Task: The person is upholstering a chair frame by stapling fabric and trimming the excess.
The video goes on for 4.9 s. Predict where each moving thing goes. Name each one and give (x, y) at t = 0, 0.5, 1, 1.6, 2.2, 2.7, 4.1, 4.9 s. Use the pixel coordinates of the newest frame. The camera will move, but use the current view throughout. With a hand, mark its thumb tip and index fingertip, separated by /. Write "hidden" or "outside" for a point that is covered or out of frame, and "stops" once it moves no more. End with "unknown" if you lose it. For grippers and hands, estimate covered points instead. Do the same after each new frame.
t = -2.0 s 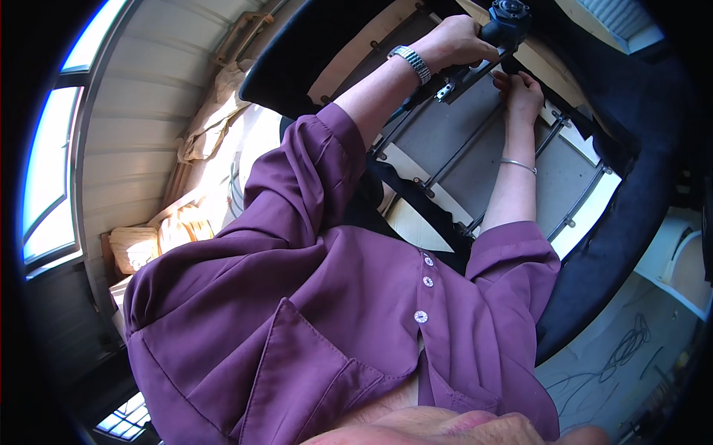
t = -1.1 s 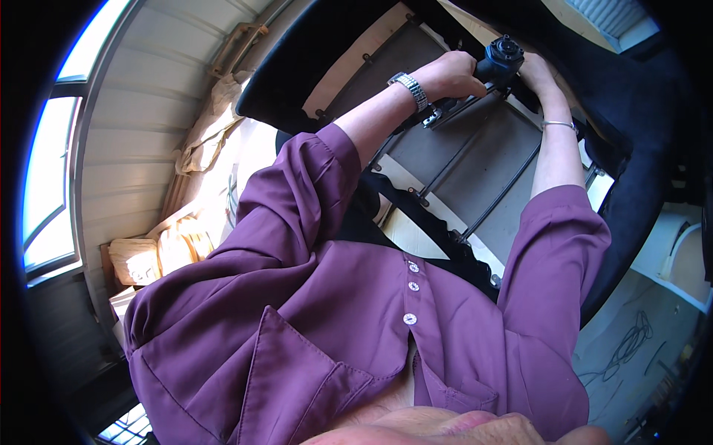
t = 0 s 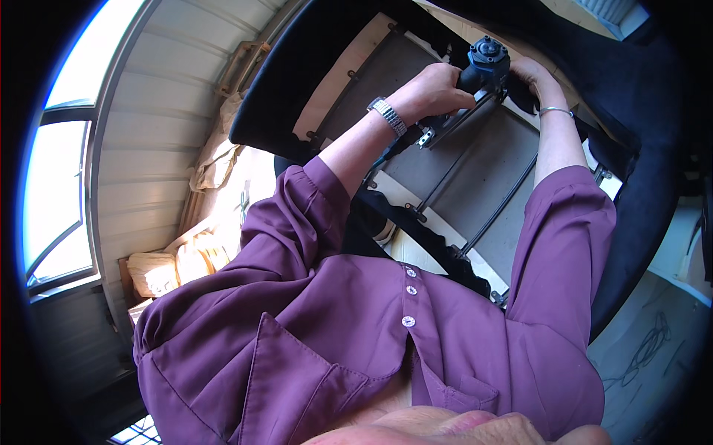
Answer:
blue pneumatic staple gun: (475, 77) (481, 83) (462, 76) (443, 77) (443, 83) (493, 77) (506, 89) (498, 87)
black upholstery fabric: (588, 131) (589, 131) (598, 134) (597, 133) (602, 133) (601, 141) (620, 143) (620, 130)
left hand: (474, 104)/(460, 99) (478, 109)/(461, 98) (475, 94)/(461, 97) (456, 95)/(442, 101) (451, 103)/(440, 112) (487, 99)/(473, 86) (507, 112)/(491, 113) (501, 112)/(487, 112)
right hand: (494, 69)/(497, 72) (519, 71)/(517, 66) (525, 98)/(526, 90) (527, 95)/(533, 91) (531, 89)/(536, 87) (527, 102)/(526, 97) (535, 78)/(536, 75) (537, 90)/(538, 99)

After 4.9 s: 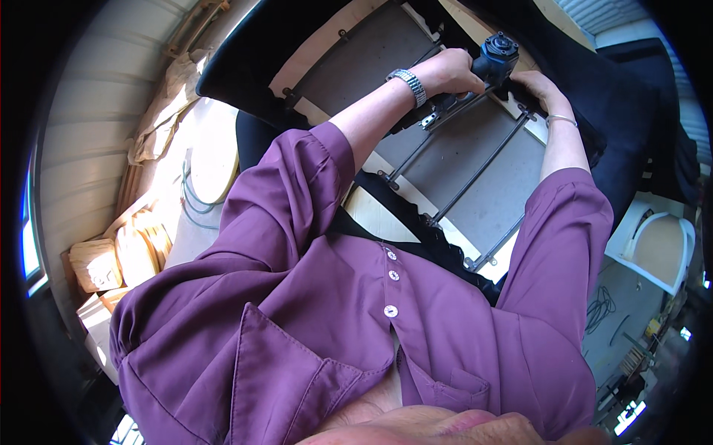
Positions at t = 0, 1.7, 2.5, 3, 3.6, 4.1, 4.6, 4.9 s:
blue pneumatic staple gun: (483, 70) (489, 72) (476, 76) (484, 70) (498, 77) (509, 91) stops
black upholstery fabric: (584, 127) (589, 131) (595, 130) (593, 131) (584, 140) (584, 146) (592, 147) (596, 144)
left hand: (484, 94)/(467, 91) (483, 95)/(465, 92) (480, 97)/(461, 94) (484, 90)/(468, 91) (502, 98)/(485, 100) (511, 113)/(493, 113) (509, 118)/(491, 120) (507, 120)/(490, 119)
right hand: (511, 78)/(509, 86) (519, 84)/(516, 78) (539, 114)/(537, 98) (531, 101)/(533, 95) (522, 115)/(523, 112) (525, 119)/(526, 116) (538, 95)/(539, 94) (539, 97)/(540, 101)

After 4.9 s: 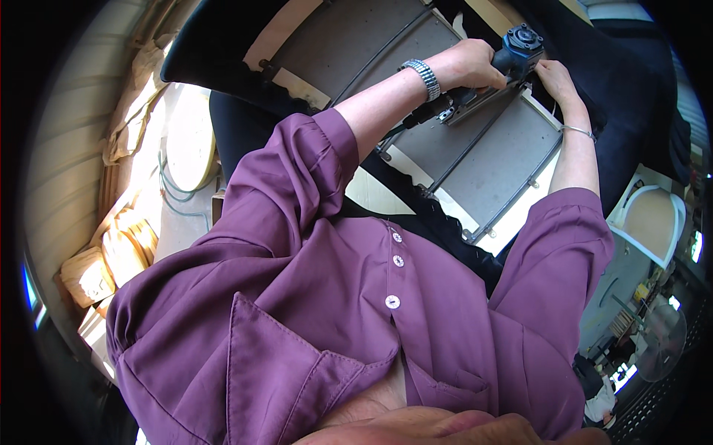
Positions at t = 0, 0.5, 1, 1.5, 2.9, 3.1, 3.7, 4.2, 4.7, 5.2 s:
blue pneumatic staple gun: (505, 62) (509, 66) (501, 74) (492, 62) (483, 52) (502, 56) (512, 68) (460, 37) (479, 38) (457, 32)
black upholstery fabric: (590, 113) (591, 117) (572, 110) (567, 114) (585, 113) (585, 114) (585, 110) (577, 114) (577, 113) (569, 111)
left hand: (503, 87)/(484, 85) (504, 89)/(487, 83) (504, 88)/(489, 83) (491, 76)/(475, 74) (492, 71)/(468, 66) (507, 80)/(483, 73) (505, 90)/(487, 79) (475, 55)/(452, 58) (489, 61)/(465, 56) (474, 52)/(447, 54)
right hand: (532, 63)/(532, 66) (533, 59)/(532, 61) (510, 53)/(514, 47) (521, 55)/(524, 61) (507, 72)/(519, 67) (506, 82)/(513, 70) (522, 67)/(518, 66) (498, 49)/(515, 54) (491, 65)/(510, 50) (493, 45)/(508, 46)

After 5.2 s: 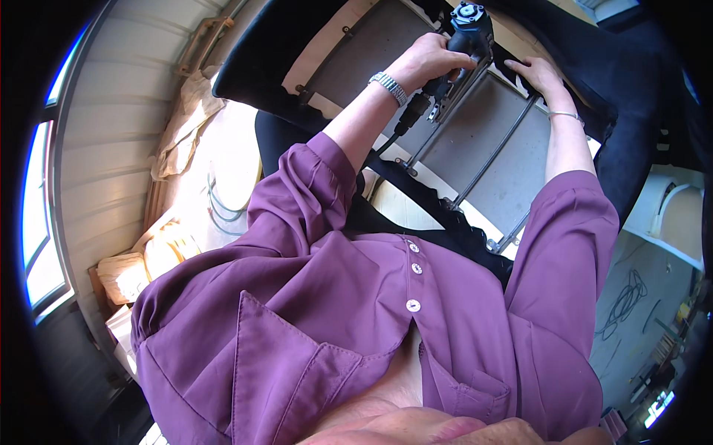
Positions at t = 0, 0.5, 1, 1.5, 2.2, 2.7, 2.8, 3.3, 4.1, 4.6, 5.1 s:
blue pneumatic staple gun: (461, 49) (481, 47) (498, 56) (502, 62) (498, 67) (496, 66) (496, 65) (470, 65) (459, 65) (460, 69) (466, 74)
black upholstery fabric: (588, 116) (587, 111) (588, 114) (591, 114) (608, 105) (607, 100) (608, 99) (603, 112) (593, 97) (597, 107) (595, 94)
left hand: (478, 66)/(458, 72) (494, 67)/(473, 70) (505, 79)/(485, 78) (508, 82)/(488, 83) (503, 86)/(483, 90) (500, 87)/(482, 93) (501, 86)/(484, 88) (479, 76)/(465, 81) (464, 66)/(454, 71) (467, 70)/(460, 75) (473, 81)/(460, 93)
right hand: (506, 61)/(522, 61) (507, 74)/(527, 51) (512, 79)/(528, 52) (516, 83)/(530, 49) (559, 85)/(567, 94) (566, 104)/(571, 87) (568, 106)/(573, 91) (551, 89)/(557, 91) (557, 87)/(556, 87) (556, 94)/(553, 94) (562, 101)/(563, 98)

